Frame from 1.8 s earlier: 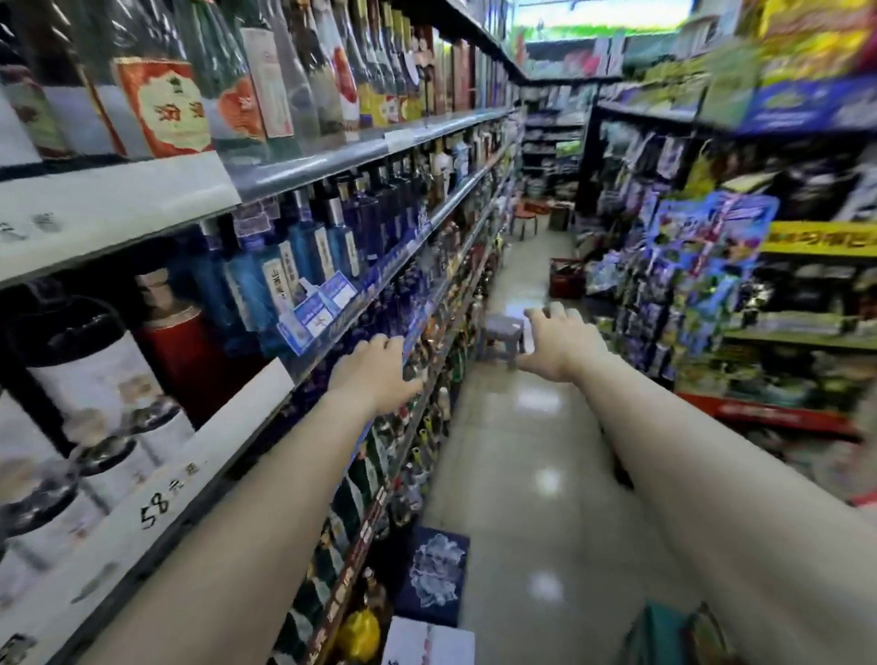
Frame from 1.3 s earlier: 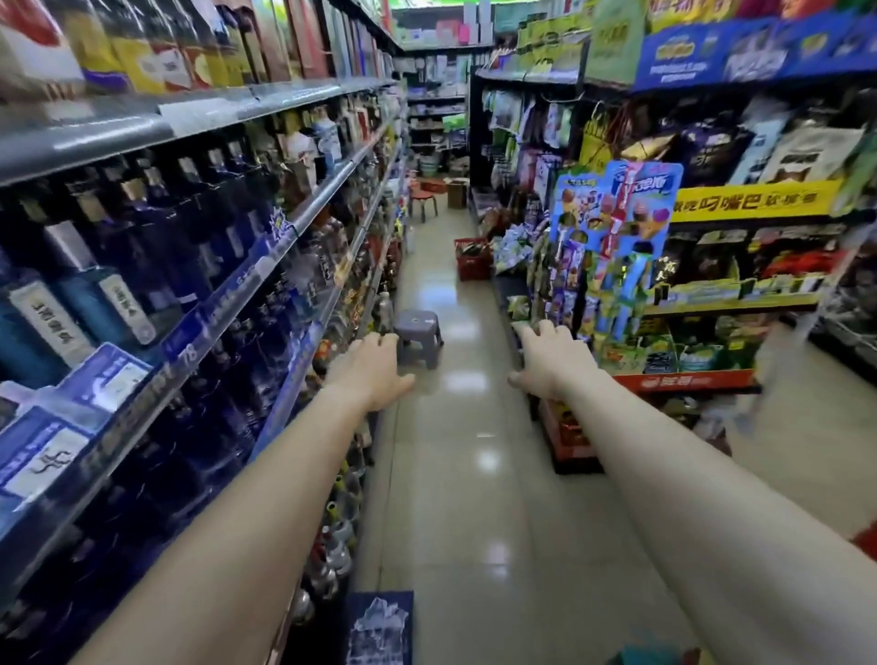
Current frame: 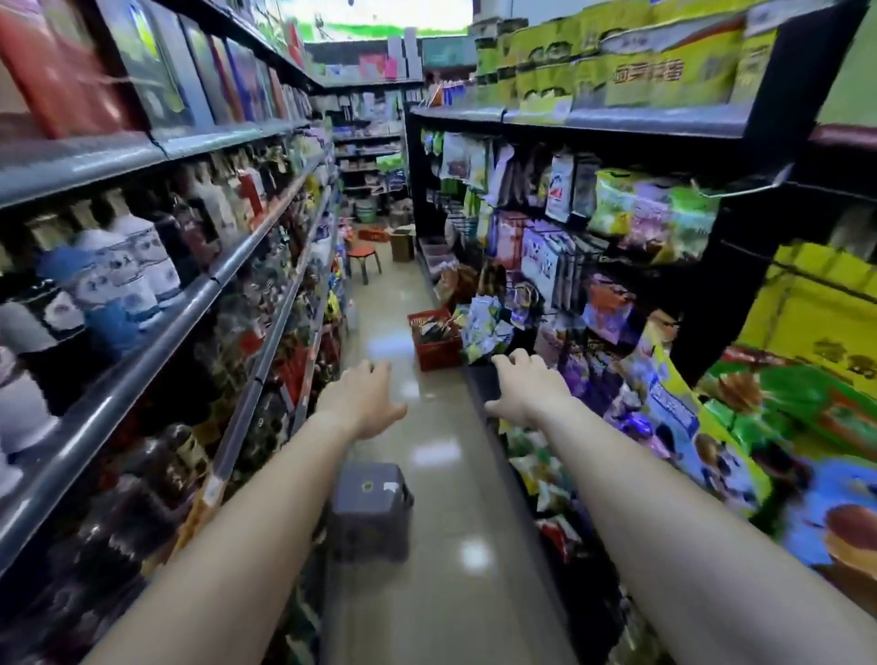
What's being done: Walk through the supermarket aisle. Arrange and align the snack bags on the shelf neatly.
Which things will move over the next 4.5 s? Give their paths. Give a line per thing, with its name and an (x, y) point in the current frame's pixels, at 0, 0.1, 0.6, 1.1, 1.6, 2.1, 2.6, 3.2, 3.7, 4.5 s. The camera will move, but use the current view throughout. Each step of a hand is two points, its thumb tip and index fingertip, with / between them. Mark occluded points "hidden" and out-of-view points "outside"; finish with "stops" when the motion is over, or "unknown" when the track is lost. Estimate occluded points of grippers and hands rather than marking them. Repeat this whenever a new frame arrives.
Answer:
left hand: (408, 402)/(385, 368) (408, 368)/(388, 340) (424, 288)/(414, 274) (456, 271)/(451, 264) (522, 278)/(528, 268) (544, 287)/(561, 285) (526, 324)/(545, 324) (531, 443)/(547, 439) (511, 452)/(528, 447) (545, 519)/(564, 516)
right hand: (484, 406)/(498, 364) (478, 375)/(492, 341) (471, 296)/(482, 278) (486, 284)/(501, 274) (542, 297)/(566, 290) (556, 305)/(585, 309) (539, 336)/(567, 342) (536, 468)/(559, 475) (507, 486)/(529, 496) (556, 537)/(576, 543)

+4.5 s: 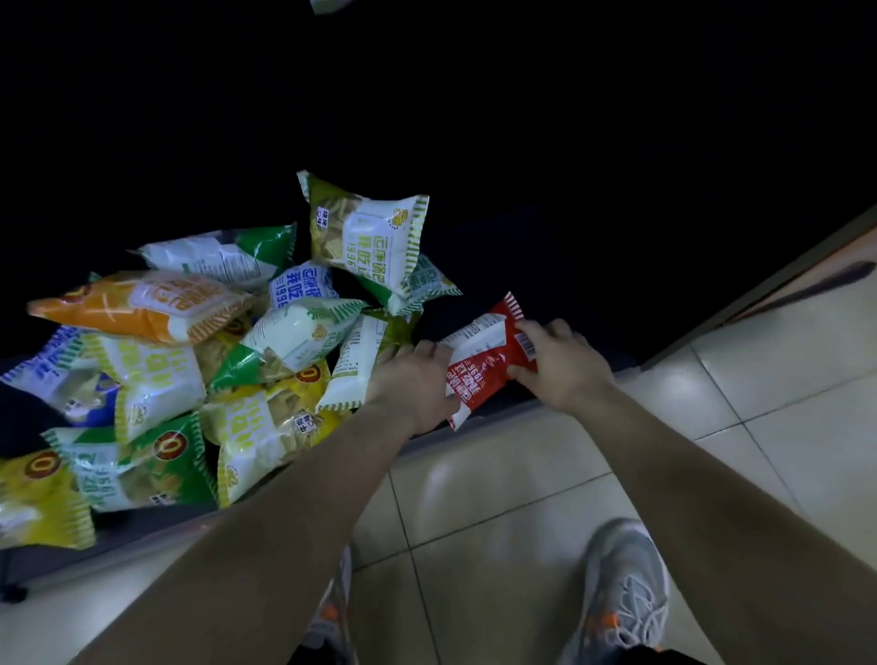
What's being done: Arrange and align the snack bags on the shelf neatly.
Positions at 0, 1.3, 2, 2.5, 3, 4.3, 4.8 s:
red and white snack bag: (484, 357) (495, 315) (569, 292) (528, 206) (537, 178) (531, 161) (531, 161)
olive and white snack bag: (364, 237) (364, 237) (364, 237) (364, 237) (364, 237) (351, 232) (344, 228)
left hand: (462, 393)/(447, 342) (433, 332)/(424, 295) (555, 333)/(522, 269) (521, 224)/(488, 169) (532, 185)/(515, 141) (300, 275)/(281, 224) (301, 252)/(275, 195)
right hand: (508, 368)/(519, 321) (499, 354)/(519, 291) (593, 347)/(598, 260) (573, 309)/(582, 274) (550, 290)/(558, 269) (372, 231)/(406, 171) (368, 243)/(379, 184)

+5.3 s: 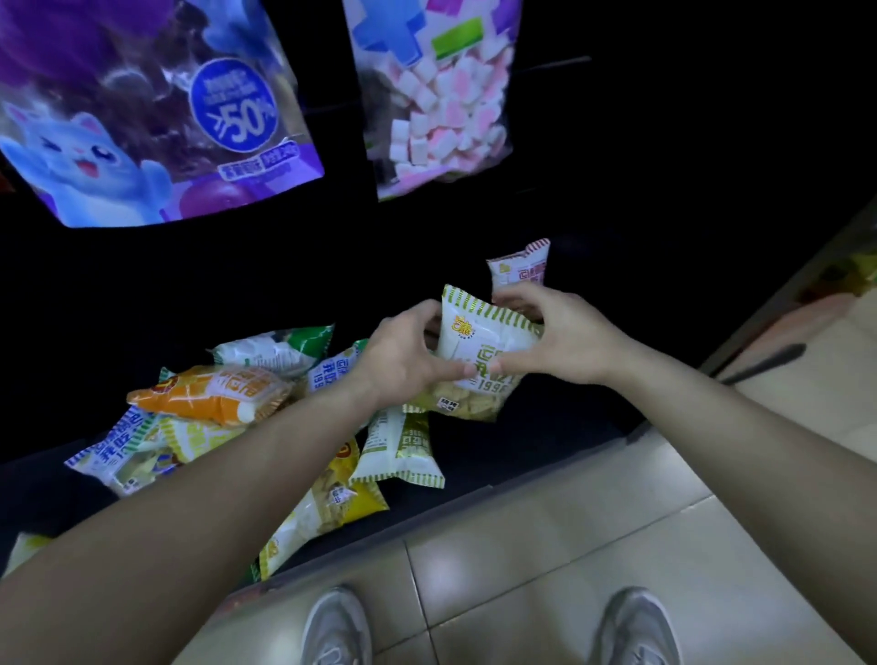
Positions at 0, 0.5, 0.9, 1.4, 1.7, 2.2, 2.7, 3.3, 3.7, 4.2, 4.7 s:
olive and white snack bag: (477, 357) (529, 390) (538, 311) (547, 310) (543, 303) stops
green and white snack bag: (410, 344) (410, 344) (410, 344) (410, 344) (410, 344) (410, 344) (409, 360) (463, 342) (484, 365) (506, 390) (562, 344)
left hand: (476, 370)/(460, 322) (523, 405)/(512, 339) (537, 320)/(506, 272) (538, 311)/(528, 273) (521, 308)/(505, 262) (378, 369)/(364, 339) (366, 349)/(353, 333) (397, 352)/(385, 331) (435, 354)/(423, 332) (499, 403)/(503, 352) (558, 341)/(530, 312)
right hand: (488, 366)/(490, 300) (544, 407)/(532, 340) (566, 388)/(578, 350) (561, 411)/(567, 384) (540, 397)/(547, 372) (464, 372)/(476, 352) (406, 382)/(449, 358) (470, 354)/(480, 297) (483, 362)/(482, 317) (520, 419)/(511, 356) (590, 425)/(605, 395)

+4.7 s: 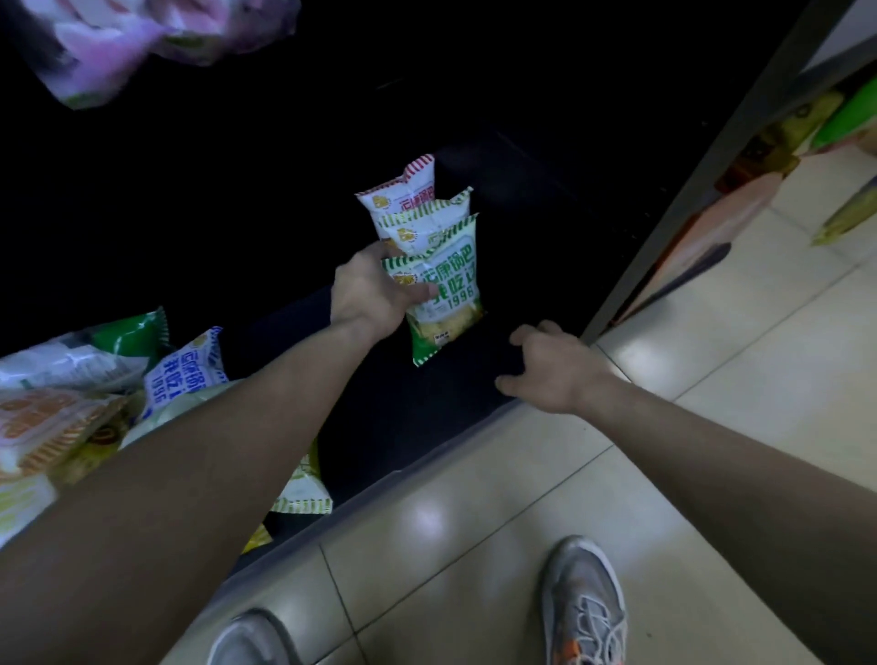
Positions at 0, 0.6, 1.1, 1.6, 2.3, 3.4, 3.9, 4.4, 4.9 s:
green and white snack bag: (441, 291) (469, 291) (467, 275) stops
green and white snack bag: (178, 411) (178, 411) (178, 411) (178, 411) (141, 424) (295, 372) (402, 354) (502, 333) (510, 324)
left hand: (441, 287)/(404, 254) (461, 283)/(427, 252) (354, 319)/(318, 262) (17, 550)/outside (10, 487)/outside (180, 413)/(169, 310) (395, 357)/(357, 289) (498, 332)/(472, 290) (466, 325)/(433, 269)
right hand: (493, 383)/(513, 342) (473, 412)/(482, 364) (418, 387)/(427, 335) (175, 468)/(174, 391) (143, 396)/(144, 346) (310, 426)/(323, 329) (459, 343)/(499, 260) (572, 408)/(566, 345) (512, 422)/(515, 379)

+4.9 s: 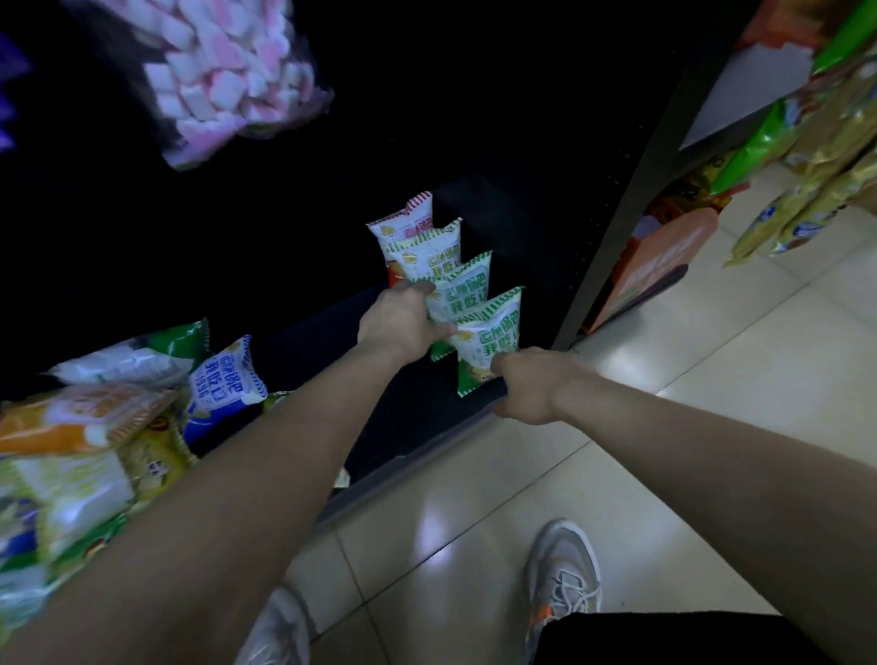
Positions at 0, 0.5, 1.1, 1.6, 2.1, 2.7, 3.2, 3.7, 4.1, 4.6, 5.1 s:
olive and white snack bag: (300, 443) (300, 443) (275, 420) (299, 427) (313, 361) (336, 271) (342, 269) (335, 265) stops
yellow and white snack bag: (212, 517) (212, 517) (212, 517) (212, 517) (212, 517) (212, 517) (212, 517) (212, 517) (212, 517) (200, 514) (201, 440)
left hand: (456, 328)/(430, 284) (172, 473)/(164, 417) (191, 450)/(185, 398) (217, 449)/(205, 381) (295, 372)/(268, 313) (328, 278)/(298, 248) (320, 265)/(304, 242) (300, 277)/(281, 241) (117, 476)/(113, 439) (108, 509)/(110, 465) (155, 504)/(144, 429)
right hand: (492, 403)/(496, 371) (309, 450)/(314, 413) (278, 421)/(281, 386) (295, 441)/(307, 390) (330, 342)/(345, 287) (392, 345)/(394, 331) (384, 350)/(383, 336) (359, 359)/(362, 343) (270, 420)/(278, 394) (203, 513)/(256, 476) (231, 445)/(234, 384)

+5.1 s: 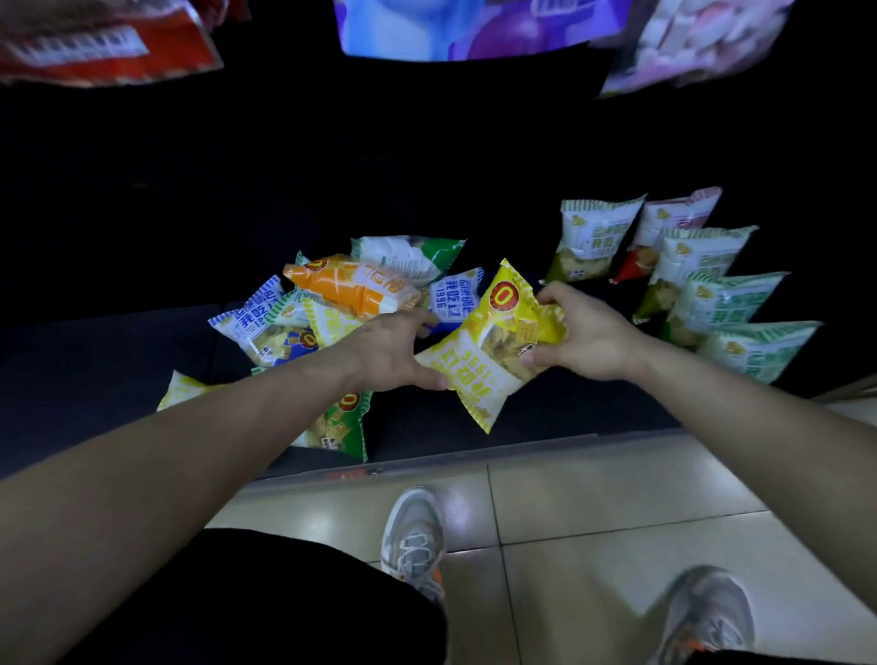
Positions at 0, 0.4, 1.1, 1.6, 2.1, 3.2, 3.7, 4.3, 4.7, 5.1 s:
yellow and white snack bag: (493, 346) (561, 340) (609, 325) (613, 284) (611, 277) (616, 265) stops
orange and white snack bag: (352, 285) (352, 285) (352, 285) (352, 285) (352, 285) (364, 288) (368, 289) (504, 316) (578, 349) (671, 361)
left hand: (451, 382)/(439, 317) (553, 385)/(540, 315) (602, 323)/(564, 242) (610, 287)/(602, 236) (606, 274)/(601, 233) (329, 306)/(303, 260) (319, 293)/(290, 252) (445, 307)/(412, 230) (598, 337)/(591, 256) (693, 363)/(672, 305)
right hand: (520, 361)/(533, 309) (602, 358)/(611, 288) (645, 365)/(640, 311) (716, 334)/(728, 299) (724, 338)/(735, 307) (402, 300)/(411, 285) (381, 283)/(408, 278) (539, 308)/(542, 258) (648, 356)/(647, 294) (719, 368)/(727, 312)

